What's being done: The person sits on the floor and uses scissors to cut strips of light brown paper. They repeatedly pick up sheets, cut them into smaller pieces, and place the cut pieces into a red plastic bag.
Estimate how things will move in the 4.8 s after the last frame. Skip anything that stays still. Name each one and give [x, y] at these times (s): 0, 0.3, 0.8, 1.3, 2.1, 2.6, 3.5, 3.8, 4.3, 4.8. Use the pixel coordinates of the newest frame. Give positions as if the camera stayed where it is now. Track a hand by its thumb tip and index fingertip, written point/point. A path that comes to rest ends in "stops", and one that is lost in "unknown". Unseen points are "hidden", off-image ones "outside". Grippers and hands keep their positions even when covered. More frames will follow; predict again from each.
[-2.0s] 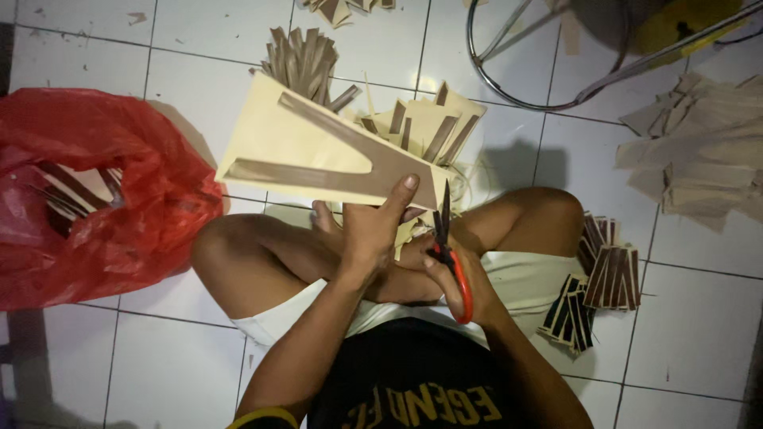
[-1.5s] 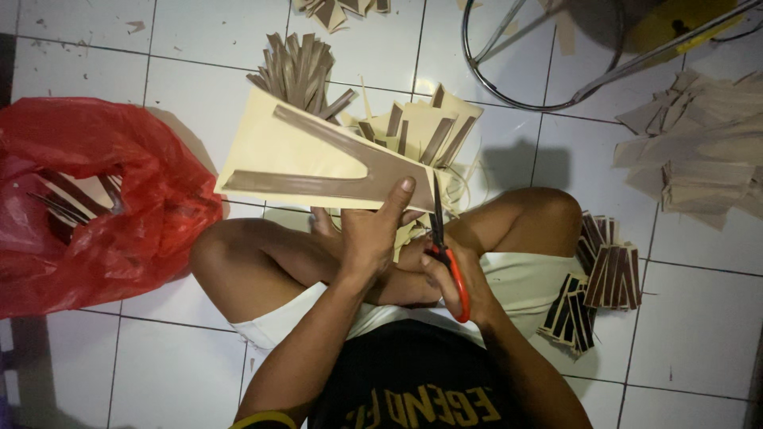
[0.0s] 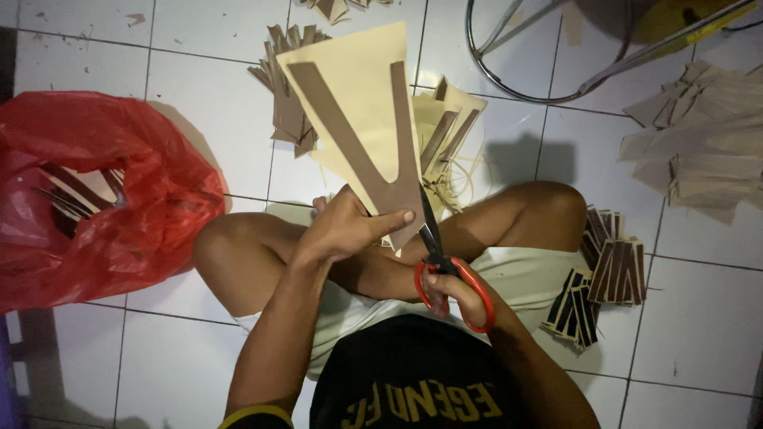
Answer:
red-handled scissors: [439, 260] [439, 264] [439, 255] [447, 253] [455, 235] [450, 239] [450, 234] [468, 233] [500, 205] [430, 260]
brown V-shaped piece on cream sheet: [364, 137] [361, 148] [374, 167] [386, 186] [408, 214] [381, 196] [376, 192] [371, 193] [386, 225] [334, 141]
left hand: [407, 218]/[404, 205] [398, 184]/[397, 177] [405, 191]/[395, 197] [415, 207]/[408, 204] [427, 236]/[427, 219] [404, 214]/[398, 200] [402, 203]/[397, 203] [397, 205]/[393, 192] [389, 237]/[396, 209] [371, 168]/[371, 155]
right hand: [432, 277]/[436, 295] [431, 280]/[433, 300] [434, 275]/[436, 290] [438, 267]/[439, 292] [443, 248]/[432, 268] [441, 256]/[446, 284] [442, 244]/[466, 233] [454, 236]/[461, 240] [466, 199]/[452, 208] [413, 272]/[418, 280]

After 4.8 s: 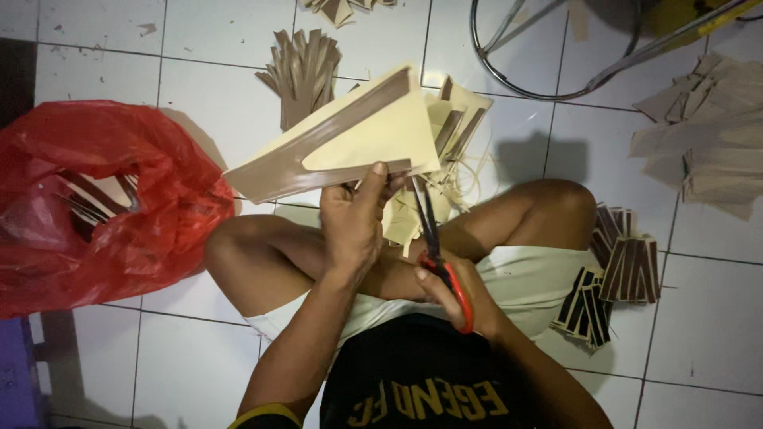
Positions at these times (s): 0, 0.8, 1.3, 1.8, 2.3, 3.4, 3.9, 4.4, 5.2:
red-handled scissors: [438, 260] [439, 259] [441, 260] [436, 255] [442, 259] [443, 258] [459, 266] [452, 267] [453, 258]
brown V-shaped piece on cream sheet: [340, 143] [394, 127] [402, 134] [413, 153] [413, 167] [417, 165] [426, 166] [421, 173] [437, 187]
left hand: [377, 169]/[377, 156] [394, 181]/[396, 162] [395, 181]/[393, 153] [396, 180]/[398, 160] [389, 178]/[388, 166] [392, 182]/[386, 161] [384, 214]/[386, 179] [395, 199]/[399, 180] [417, 205]/[406, 164]
right hand: [421, 272]/[425, 280] [430, 272]/[430, 285] [430, 273]/[434, 290] [425, 269]/[435, 289] [426, 270]/[437, 289] [433, 275]/[442, 291] [452, 284]/[464, 299] [445, 288]/[457, 302] [438, 270]/[414, 268]

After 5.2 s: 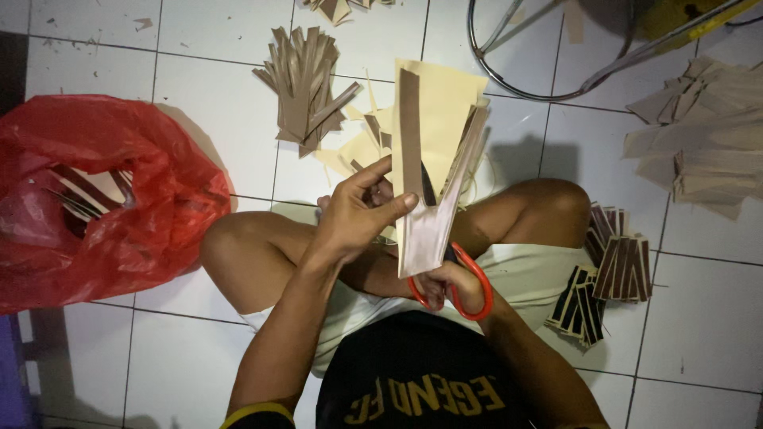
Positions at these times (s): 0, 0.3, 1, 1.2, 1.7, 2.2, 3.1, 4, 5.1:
red-handled scissors: [449, 256] [448, 262] [450, 254] [445, 246] [441, 245] [450, 249] [433, 258] stops
brown V-shaped piece on cream sheet: [434, 185] [421, 192] [431, 239] [431, 246] [402, 263] [374, 274] [329, 120] [374, 125] [377, 184]
left hand: [414, 202]/[403, 162] [401, 184]/[383, 148] [404, 186]/[391, 155] [406, 186]/[395, 155] [404, 184]/[405, 175] [417, 219]/[417, 217] [376, 173]/[371, 155] [398, 189]/[384, 155] [381, 170]/[374, 141]
right hand: [435, 268]/[411, 265] [430, 266]/[440, 294] [428, 269]/[407, 254] [424, 260]/[402, 253] [426, 259]/[428, 276] [440, 265]/[442, 275] [423, 272]/[422, 271] [422, 269]/[433, 289] [429, 274]/[440, 296]

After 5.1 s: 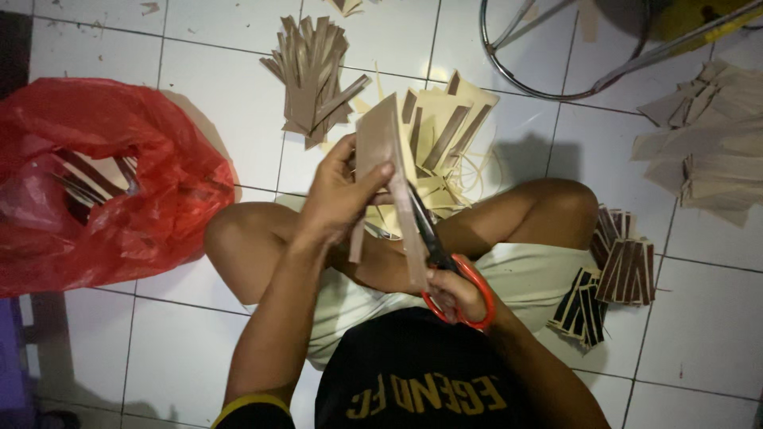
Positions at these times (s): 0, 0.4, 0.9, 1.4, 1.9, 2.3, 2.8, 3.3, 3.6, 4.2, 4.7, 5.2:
red-handled scissors: [440, 259] [445, 246] [445, 240] [449, 242] [482, 244] [469, 254] [473, 250] [494, 238] [505, 227] [464, 234] [451, 256] [450, 256]
brown V-shaped piece on cream sheet: [385, 179] [401, 194] [410, 218] [400, 228] [301, 81] [310, 103] stops
brown V-shaped piece on cream sheet: hidden hidden [395, 138] [395, 138] [395, 138] [397, 138] [406, 131] [384, 142] [386, 132] [340, 140] [367, 124] [382, 124]
left hand: [388, 165]/[382, 135] [405, 183]/[404, 159] [416, 183]/[407, 144] [399, 190]/[397, 164] [265, 97]/[250, 89] [407, 129]/[383, 110] [423, 136]/[416, 132] [359, 132]/[355, 102] [372, 137]/[367, 117] [411, 183]/[404, 164] [411, 198]/[416, 185] [413, 210]/[412, 201]
right hand: [432, 271]/[442, 293] [438, 259]/[429, 278] [433, 253]/[425, 271] [438, 255]/[442, 273] [466, 248]/[464, 266] [453, 259]/[455, 275] [458, 257]/[458, 274] [479, 239]/[469, 259] [479, 227]/[473, 230] [445, 238]/[436, 251] [445, 273]/[445, 289] [442, 266]/[443, 290]

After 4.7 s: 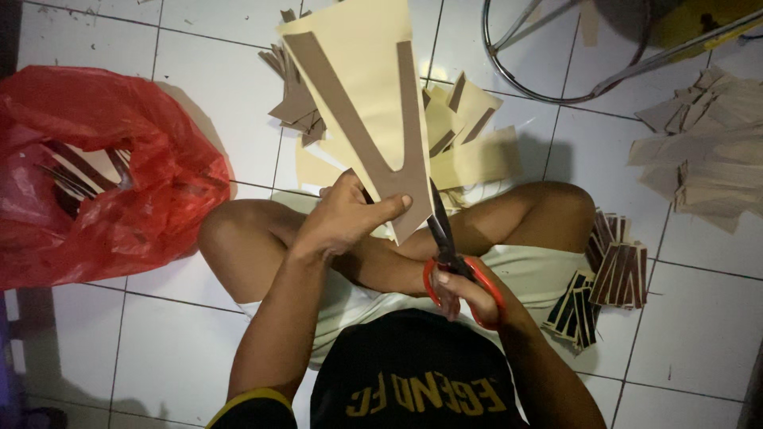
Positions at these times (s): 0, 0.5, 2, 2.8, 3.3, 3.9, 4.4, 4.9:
red-handled scissors: [448, 257] [448, 257] [461, 241] [492, 232] [497, 219] [461, 258] [475, 256] [447, 257]
brown V-shaped piece on cream sheet: [370, 123] [384, 123] [414, 197] [392, 160] [392, 163] [389, 212] [372, 223] [406, 117]
left hand: [411, 199]/[416, 186] [412, 210]/[411, 201] [433, 215]/[429, 207] [413, 193]/[407, 209] [419, 199]/[398, 227] [383, 241]/[382, 224] [352, 193]/[376, 192] [404, 179]/[405, 163]
right hand: [442, 274]/[441, 289] [439, 267]/[440, 291] [445, 249]/[432, 272] [448, 241]/[458, 229] [452, 229]/[463, 211] [452, 276]/[444, 279] [460, 273]/[467, 285] [435, 271]/[436, 283]

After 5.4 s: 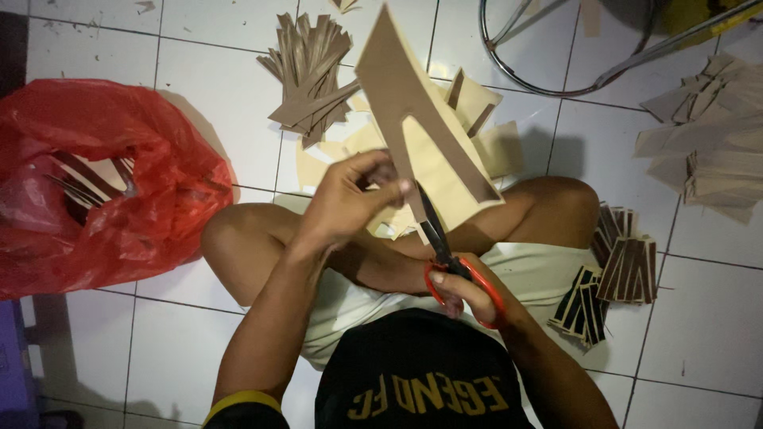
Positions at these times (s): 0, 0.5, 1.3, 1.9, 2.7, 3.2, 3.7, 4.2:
red-handled scissors: [447, 261] [443, 266] [439, 261] [444, 256] [445, 260] [445, 260] [445, 256] [463, 266]
brown V-shaped piece on cream sheet: [414, 125] [407, 132] [410, 133] [417, 146] [427, 167] [435, 173] [440, 152] [434, 163]
left hand: [409, 185]/[412, 165] [388, 165]/[393, 145] [395, 165]/[398, 146] [402, 178]/[404, 152] [398, 172]/[397, 152] [388, 171]/[382, 147] [394, 184]/[381, 146] [390, 197]/[394, 176]
right hand: [435, 275]/[446, 295] [437, 285]/[439, 299] [432, 279]/[432, 292] [433, 272]/[438, 290] [430, 272]/[439, 292] [433, 278]/[447, 292] [431, 271]/[443, 290] [457, 288]/[463, 299]

